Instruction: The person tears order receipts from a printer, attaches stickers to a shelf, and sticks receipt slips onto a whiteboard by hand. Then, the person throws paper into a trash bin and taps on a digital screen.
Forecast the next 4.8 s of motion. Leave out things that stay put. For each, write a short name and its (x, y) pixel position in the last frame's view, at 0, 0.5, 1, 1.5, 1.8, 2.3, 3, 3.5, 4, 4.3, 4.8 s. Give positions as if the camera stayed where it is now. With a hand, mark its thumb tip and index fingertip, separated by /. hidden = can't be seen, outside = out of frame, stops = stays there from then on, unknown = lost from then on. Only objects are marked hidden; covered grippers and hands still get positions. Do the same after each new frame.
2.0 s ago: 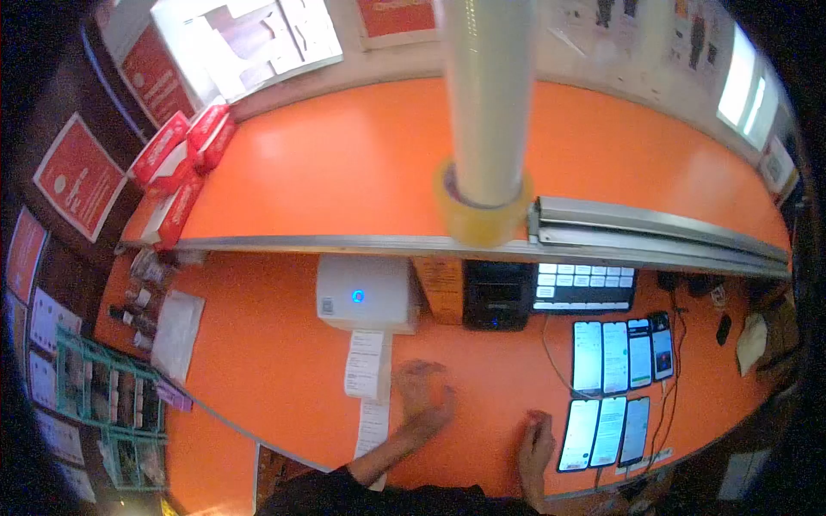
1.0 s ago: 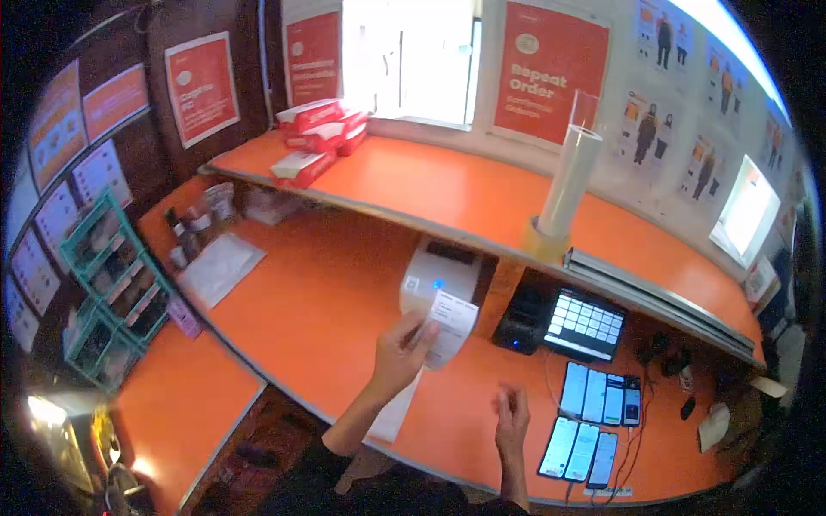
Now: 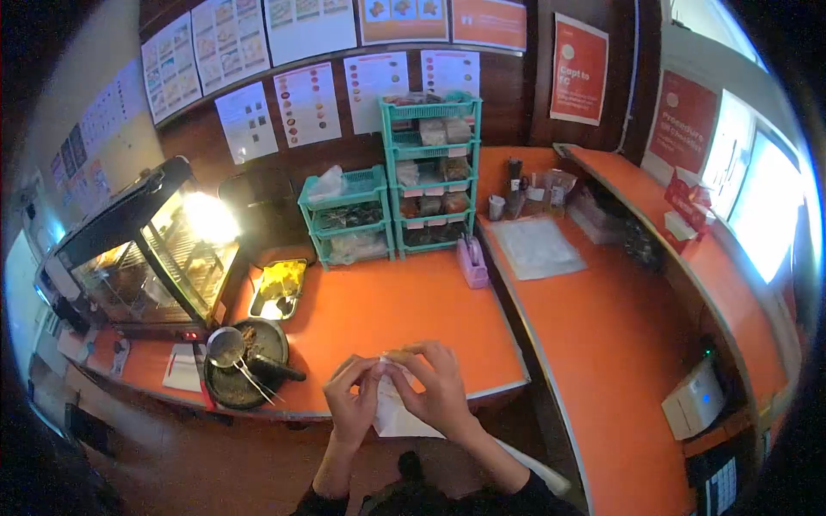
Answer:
long white strip of printed labels: (398, 415) (407, 342) (422, 315) (447, 302) (448, 293) (450, 289) (449, 294) (438, 307) (438, 303) stops
white printed sticker: hidden hidden hidden hidden hidden hidden (445, 275) (435, 257) (432, 259) (435, 255) (428, 260)
left hand: (381, 367)/(378, 366) (406, 318)/(408, 318) (419, 291)/(419, 291) (439, 284)/(441, 283) (440, 276)/(441, 275) (442, 276)/(444, 274) (440, 286)/(440, 282) (433, 290)/(432, 282) (431, 288)/(429, 280) (428, 290)/(428, 280) (424, 285)/(423, 279)
right hand: (397, 374)/(396, 357) (420, 317)/(421, 309) (430, 293)/(431, 288) (449, 282)/(450, 279) (447, 275)/(449, 275) (448, 270)/(450, 267) (448, 277)/(449, 276) (440, 265)/(441, 260) (435, 269)/(435, 262) (432, 262)/(439, 249) (431, 262)/(435, 260)

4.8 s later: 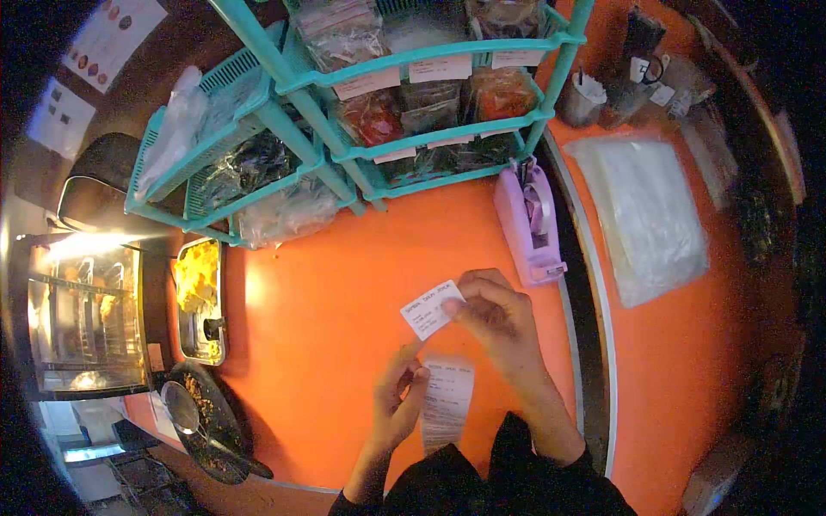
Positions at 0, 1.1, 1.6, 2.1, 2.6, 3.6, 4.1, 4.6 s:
long white strip of printed labels: (447, 402) (439, 373) (431, 373) (433, 374) (423, 371) (408, 367) (404, 381) (397, 381)
white printed sticker: (432, 310) (500, 138) (502, 135) (506, 133) (501, 133) stops
left hand: (425, 370)/(423, 340) (418, 343)/(410, 315) (413, 340)/(400, 312) (413, 341)/(402, 313) (401, 346)/(389, 318) (383, 340)/(373, 320) (400, 355)/(380, 325) (382, 349)/(381, 332)
right hand: (443, 314)/(452, 297) (500, 132)/(504, 130) (499, 128)/(505, 129) (502, 132)/(526, 137) (494, 134)/(546, 130) (419, 358)/(433, 343) (411, 371)/(411, 352) (405, 371)/(402, 363)

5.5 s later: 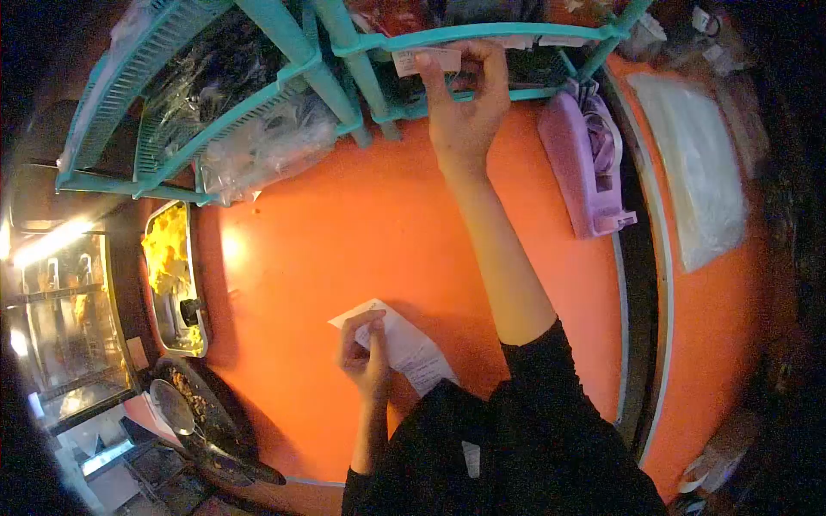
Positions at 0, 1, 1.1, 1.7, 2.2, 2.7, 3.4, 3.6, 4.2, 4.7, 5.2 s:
long white strip of printed labels: (407, 348) (408, 347) (408, 347) (409, 350) (411, 350) (405, 370) (388, 360) (428, 363) (412, 359) (425, 360) (435, 374)
left hand: (375, 322)/(376, 317) (377, 320)/(379, 316) (376, 321)/(379, 317) (380, 322)/(380, 317) (378, 321)/(379, 315) (371, 326)/(366, 306) (368, 311)/(360, 284) (382, 308)/(383, 292) (368, 300)/(371, 285) (378, 278)/(385, 264) (437, 340)/(409, 288)
right hand: (417, 61)/(450, 50) (441, 42)/(495, 39) (455, 39)/(514, 35) (398, 64)/(478, 38) (415, 57)/(492, 27) (432, 257)/(452, 231) (413, 115)/(479, 72) (439, 103)/(495, 65) (441, 162)/(464, 125) (447, 363)/(457, 331) (453, 364)/(451, 340)

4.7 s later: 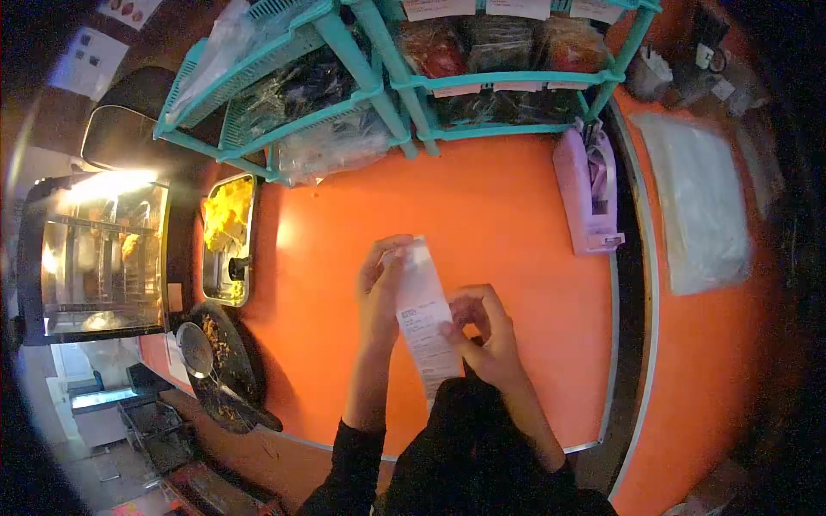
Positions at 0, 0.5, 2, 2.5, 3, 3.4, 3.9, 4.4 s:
long white strip of printed labels: (426, 320) (432, 333) (414, 318) (411, 316) (408, 307) (407, 303) (407, 305) (392, 316)
white printed sticker: hidden (428, 323) (445, 37) (430, 9) stops
left hand: (401, 250)/(409, 242) (437, 304)/(424, 263) (402, 288)/(403, 287) (407, 288)/(408, 285) (408, 290)/(408, 287) (408, 289)/(409, 287) (407, 286)/(407, 282) (383, 279)/(380, 271)
right hand: (443, 326)/(454, 303) (447, 329)/(449, 309) (446, 32)/(478, 20) (418, 9)/outside (422, 12)/outside outside (446, 18)/outside (405, 261)/(415, 234)

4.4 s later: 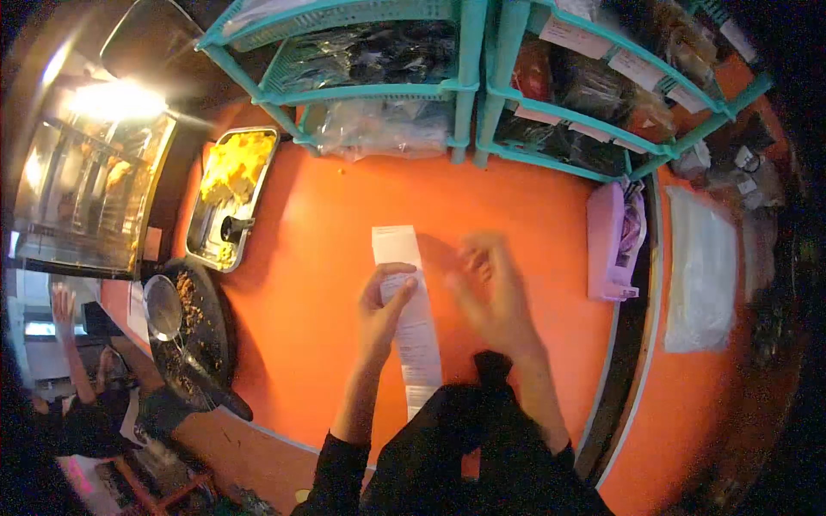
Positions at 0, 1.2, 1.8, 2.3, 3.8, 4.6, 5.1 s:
long white strip of printed labels: (413, 322) (423, 354) (397, 315) (383, 306) (407, 326) (384, 327) (394, 302)
white printed sticker: hidden hidden hidden hidden (404, 322) (454, 344) (649, 91)
left hand: (412, 282)/(409, 272) (410, 305)/(407, 276) (374, 285)/(384, 239) (313, 270)/(332, 217) (411, 315)/(415, 302) (384, 299)/(388, 286) (394, 296)/(398, 295)
right hand: (457, 272)/(473, 246) (436, 333)/(445, 307) (427, 359)/(434, 329) (428, 364)/(434, 335) (427, 331)/(432, 310) (471, 337)/(483, 320) (636, 81)/(665, 94)

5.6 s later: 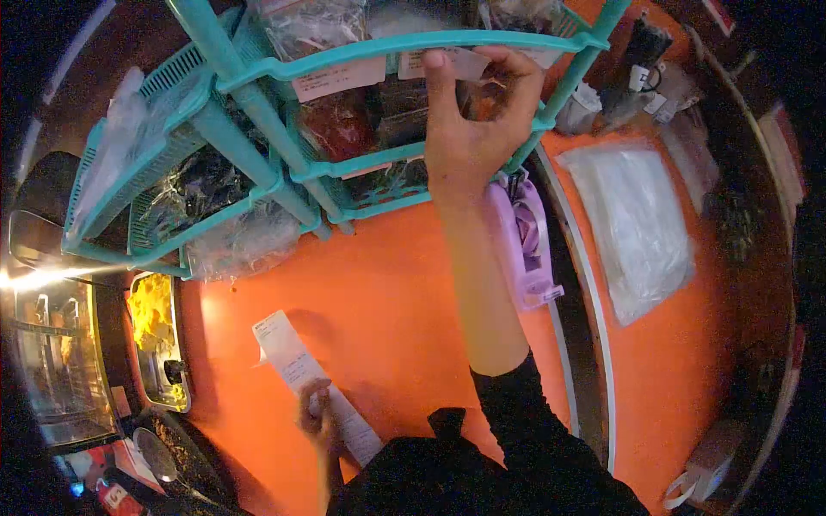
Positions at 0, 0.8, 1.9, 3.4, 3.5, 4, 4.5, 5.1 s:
long white strip of printed labels: (316, 387) (316, 387) (325, 418) (296, 408) (292, 400) (315, 396) (314, 388) (313, 387)
white printed sticker: (454, 63) (437, 62) (439, 59) (439, 59) (439, 59) (439, 59) (439, 59) hidden
white printed sticker: hidden hidden hidden (330, 444) (335, 441) (433, 171) (431, 161) (434, 154)
left hand: (320, 389)/(324, 386) (321, 391)/(324, 388) (307, 385)/(310, 376) (324, 421)/(313, 403) (321, 415)/(312, 399) (326, 395)/(326, 393) stops
right hand: (429, 57)/(483, 53) (457, 48)/(573, 72) (349, 396)/(354, 364) (346, 440)/(340, 433) (349, 449)/(343, 443) (426, 185)/(454, 171) (418, 158)/(452, 150) (423, 151)/(479, 149)

